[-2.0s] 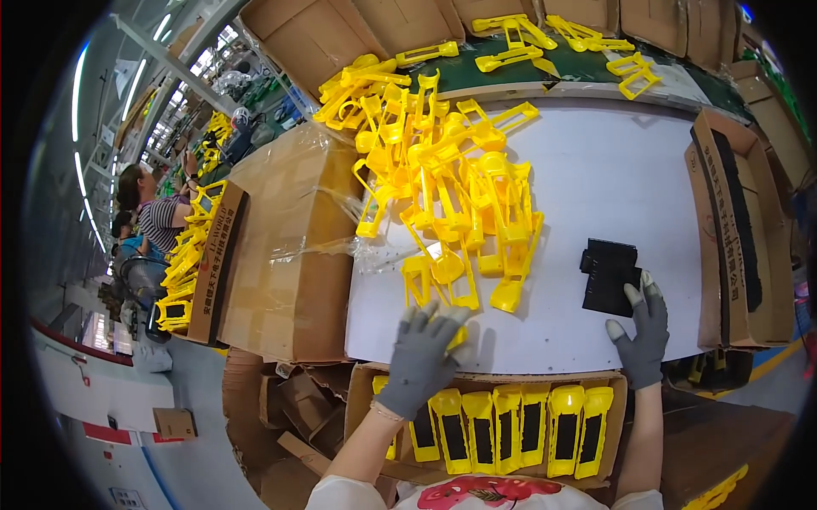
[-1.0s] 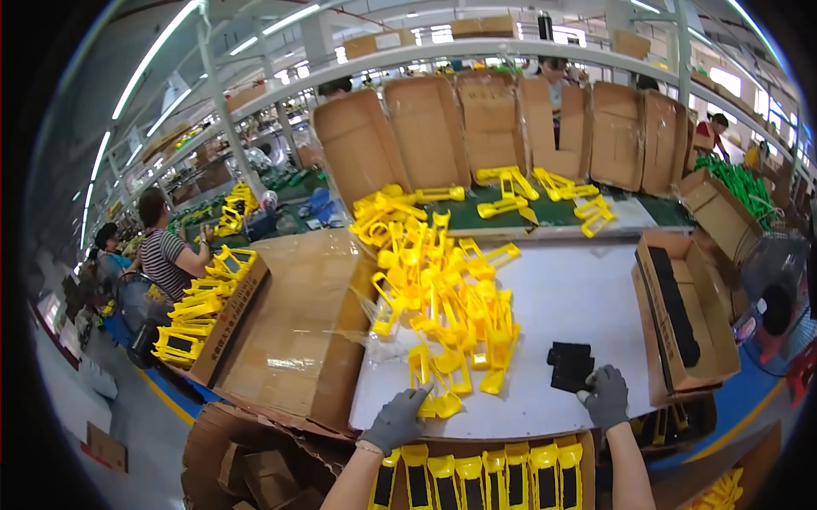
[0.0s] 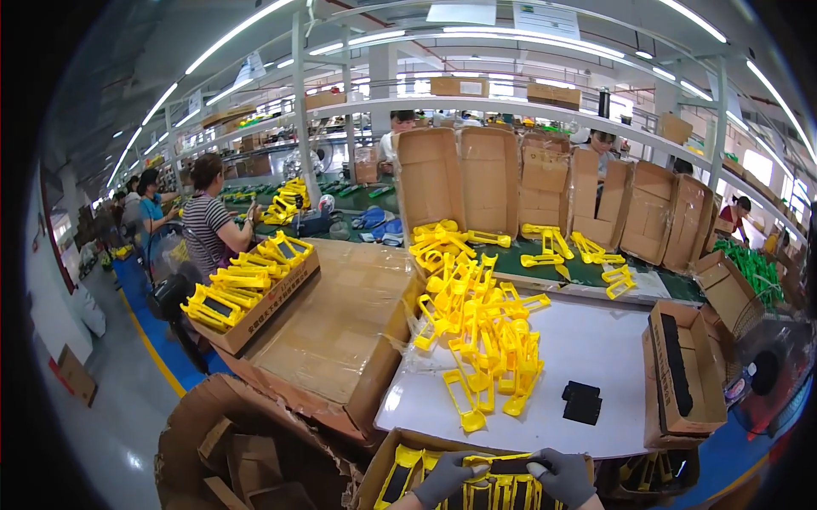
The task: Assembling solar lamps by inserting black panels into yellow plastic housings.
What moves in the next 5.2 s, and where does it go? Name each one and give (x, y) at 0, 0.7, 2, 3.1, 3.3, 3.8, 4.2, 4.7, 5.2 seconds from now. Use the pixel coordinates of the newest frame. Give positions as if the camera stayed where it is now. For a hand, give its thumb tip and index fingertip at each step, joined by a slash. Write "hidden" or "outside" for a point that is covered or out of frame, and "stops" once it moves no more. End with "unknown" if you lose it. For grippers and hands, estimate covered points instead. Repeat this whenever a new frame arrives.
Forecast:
yellow plastic lamp housing: (500, 464) (497, 471) (490, 480) (494, 502) (504, 507) (521, 505) stops
black solar panel: (509, 467) (498, 473) (495, 483) (497, 504) outside outside stops
yellow plastic lamp housing: (463, 400) (463, 400) (463, 400) (463, 400) (463, 400) (462, 396) (439, 387) (490, 431) (506, 451)
black solar panel: hidden hidden hidden (587, 407) (587, 407) (580, 408) (577, 420) (526, 434) (511, 458)
left hand: (486, 465)/(489, 458) (476, 474)/(482, 469) (476, 476)/(477, 470) (482, 488)/(486, 484) (502, 486)/(504, 474) (460, 423)/(445, 414) (424, 404)/(417, 392) (472, 444)/(474, 434) (487, 462)/(490, 457)
right hand: (533, 465)/(537, 459) (515, 472)/(521, 466) (513, 483)/(521, 477) (533, 504)/(544, 491) (580, 441)/(586, 429) (586, 423)/(595, 413) (585, 427)/(590, 422) (545, 438)/(547, 437) (525, 460)/(533, 457)

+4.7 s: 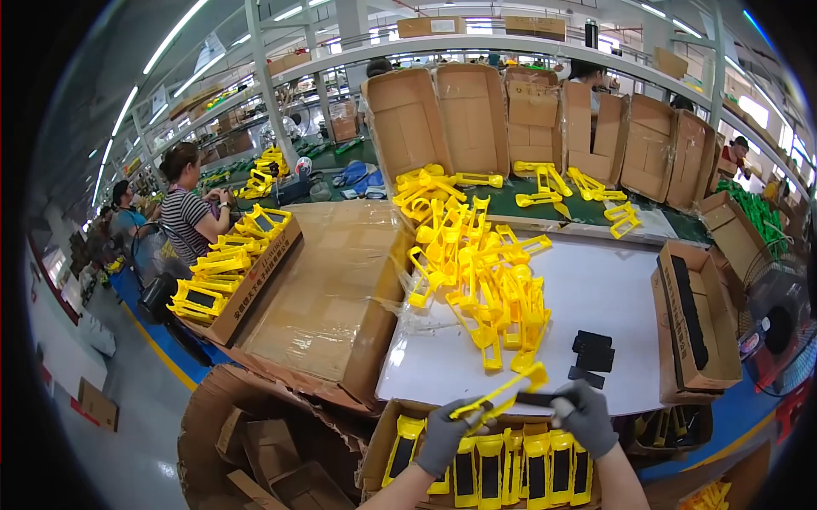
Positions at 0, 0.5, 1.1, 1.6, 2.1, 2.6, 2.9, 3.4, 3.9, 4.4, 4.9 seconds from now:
yellow plastic lamp housing: (500, 395) (519, 418) (517, 441) (514, 474) (528, 464) (528, 464) (528, 464) (528, 464) (528, 464) (528, 464) hidden
black solar panel: (539, 399) (524, 427) (521, 447) (517, 479) (528, 471) (528, 471) (528, 471) (528, 471) (528, 471) (528, 471) hidden
yellow plastic lamp housing: hidden hidden hidden hidden (487, 338) (479, 367) (476, 374) (474, 381) (489, 365) (504, 406) (506, 420)
black solar panel: (586, 377) (586, 377) (586, 377) (586, 377) (586, 369) (589, 371) (588, 370) (588, 373) (591, 386) (546, 410) (514, 421)
left hand: (481, 410)/(484, 398) (499, 431)/(502, 423) (504, 443)/(508, 433) (514, 460)/(507, 451) (465, 358)/(457, 352) (467, 385)/(451, 387) (451, 356)/(438, 357) (492, 343)/(494, 335) (458, 375)/(458, 351) (476, 412)/(480, 400) (484, 423)/(489, 413)
right hand: (560, 400)/(562, 398) (539, 426)/(548, 422) (540, 447)/(554, 430) (585, 419)/(592, 400) (591, 369)/(599, 350) (597, 388)/(604, 370) (592, 376)/(596, 362) (586, 382)/(592, 368) (594, 373)/(598, 355) (562, 396)/(565, 396) (534, 416)/(538, 411)

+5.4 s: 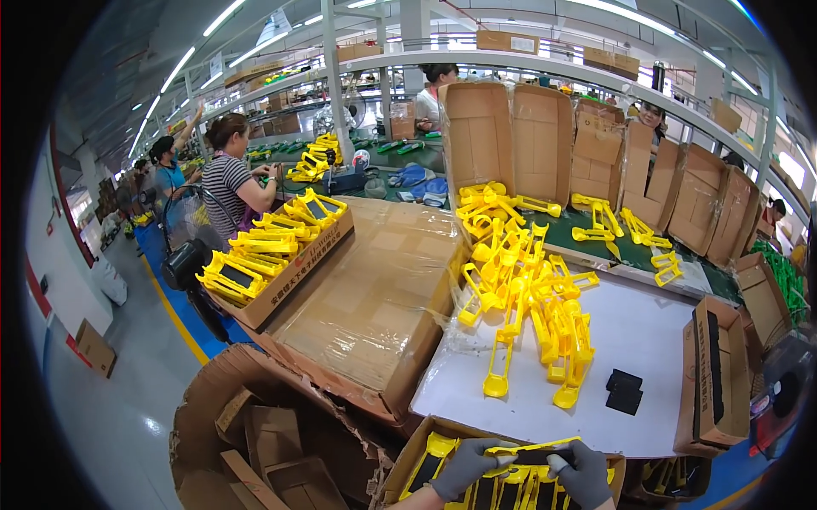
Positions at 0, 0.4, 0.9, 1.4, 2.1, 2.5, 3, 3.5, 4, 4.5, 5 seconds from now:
yellow plastic lamp housing: (532, 453) (529, 458) (527, 465) (520, 487) (532, 461) stops
black solar panel: (535, 456) (532, 462) (528, 469) (520, 491) (531, 473) stops
yellow plastic lamp housing: (499, 363) (499, 363) (499, 363) (499, 363) (503, 340) (506, 361) (506, 417) (502, 412) (488, 400) (499, 404) (482, 426)
yellow plastic lamp housing: hidden hidden (512, 311) (512, 311) (512, 311) (519, 321) (518, 343) (522, 347) (486, 339) (490, 351) (490, 351)
left hand: (514, 457)/(516, 449) (516, 461)/(518, 453) (516, 467)/(520, 463) (510, 483)/(514, 478) (530, 375)/(525, 343) (526, 396)/(526, 365) (521, 409)/(524, 383) (508, 382)/(507, 355) (480, 369)/(481, 360) (481, 371)/(484, 377) (492, 385)/(492, 395)
right hand: (554, 456)/(560, 452) (546, 462)/(553, 458) (556, 465)/(568, 443) (563, 501)/(571, 481) (611, 434)/(634, 402) (611, 428)/(629, 400) (613, 427)/(628, 404) (616, 425)/(628, 411) (615, 426)/(632, 411) (617, 421)/(628, 413) (626, 417)/(634, 417)

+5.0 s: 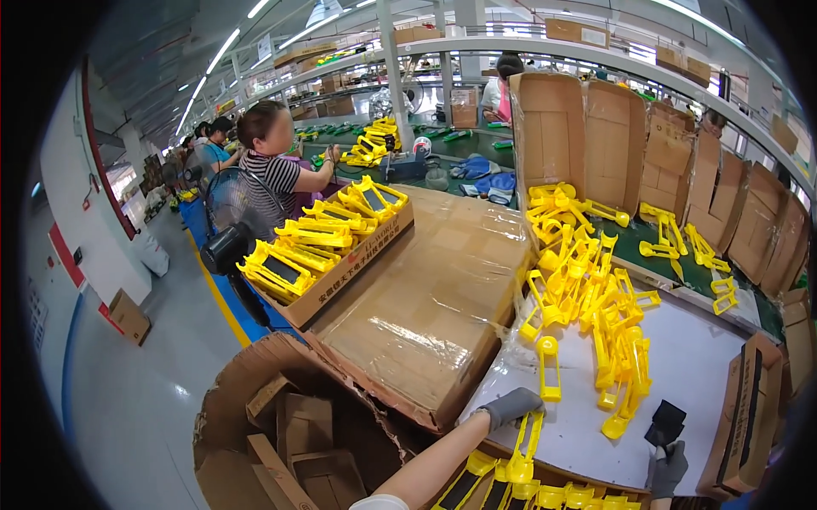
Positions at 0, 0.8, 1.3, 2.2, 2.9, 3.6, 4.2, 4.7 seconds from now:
yellow plastic lamp housing: (526, 446) (535, 468) (550, 467) (604, 437) (581, 408) (581, 436) (574, 456) (571, 461)
black solar panel: (659, 437) (639, 429) (539, 486) (594, 433) (597, 425) (585, 439) (579, 459) (576, 464)
left hand: (544, 405)/(541, 415) (575, 433)/(559, 442) (583, 441)/(572, 441) (577, 446)/(585, 437) (549, 415)/(557, 408) (549, 436)/(556, 429) (565, 454)/(566, 449) (558, 461)/(561, 455)
right hand: (662, 450)/(670, 452) (644, 443)/(646, 443) (556, 483)/(558, 472) (601, 439)/(599, 441) (609, 432)/(607, 431) (599, 443)/(603, 442) (590, 459)/(596, 458) (605, 464)/(632, 439)

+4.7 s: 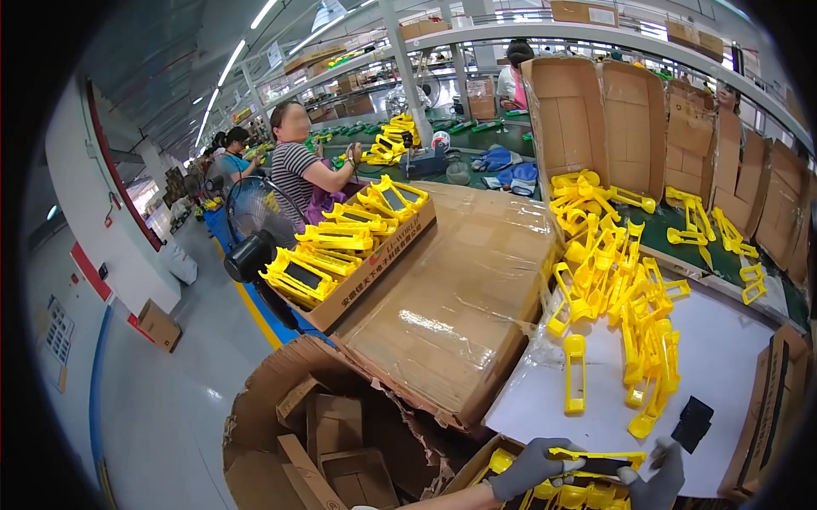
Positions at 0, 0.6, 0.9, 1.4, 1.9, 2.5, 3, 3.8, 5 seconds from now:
yellow plastic lamp housing: (596, 464) (587, 488) (581, 499) (568, 502) (570, 507) (626, 448) (697, 343) (678, 327) (682, 334)
black solar panel: (601, 467) (590, 492) (581, 504) hidden hidden (627, 452) (697, 348) hidden hidden
bunch of yellow lamp housings: (582, 203) (582, 203) (582, 203) (582, 203) (582, 203) (582, 203) (585, 206) (609, 232) (594, 324)
left hand: (583, 463)/(587, 457) (575, 483)/(578, 477) (568, 496)/(571, 489) (563, 506)/(565, 502) (563, 508)/(565, 504) (592, 437)/(601, 408) (584, 182)/(564, 159) (594, 239)/(592, 225) (621, 296)/(604, 295)
right hand: (630, 467)/(659, 442) (603, 498)/(607, 490) outside/(601, 505) outside outside (647, 457)/(642, 442) (706, 367)/(708, 349) (685, 367)/(690, 344) (691, 357)/(690, 335)

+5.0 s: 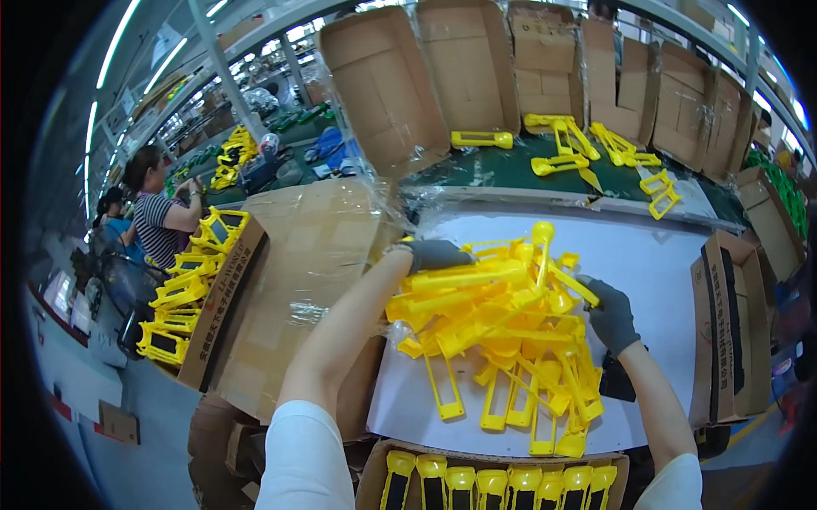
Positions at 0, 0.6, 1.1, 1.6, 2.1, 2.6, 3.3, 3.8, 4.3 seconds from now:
yellow plastic lamp housing: (568, 280) (594, 302) (517, 438) (414, 474) (470, 508) outside stops
black solar panel: hidden (602, 313) (523, 445) (418, 480) outside outside stops
bunch of yellow lamp housings: (466, 291) (474, 293) (475, 296) (475, 296) (475, 296) (475, 296) (468, 292) (472, 309) (472, 309)
yellow plastic lamp housing: hidden hidden hidden hidden hidden hidden hidden (419, 312) (402, 262)
left hand: (475, 259)/(462, 260) (510, 272)/(495, 239) (485, 418)/(496, 399) (392, 450)/(398, 443) (462, 490)/(447, 493) (439, 402)/(427, 389) (496, 318)/(483, 268) (442, 347)/(440, 315) (402, 271)/(404, 264)
right hand: (592, 300)/(581, 276) (625, 327)/(623, 303) (550, 455)/(557, 420) outside outside outside (545, 500)/(544, 494) (545, 497)/(545, 490) (545, 495)/(547, 487)

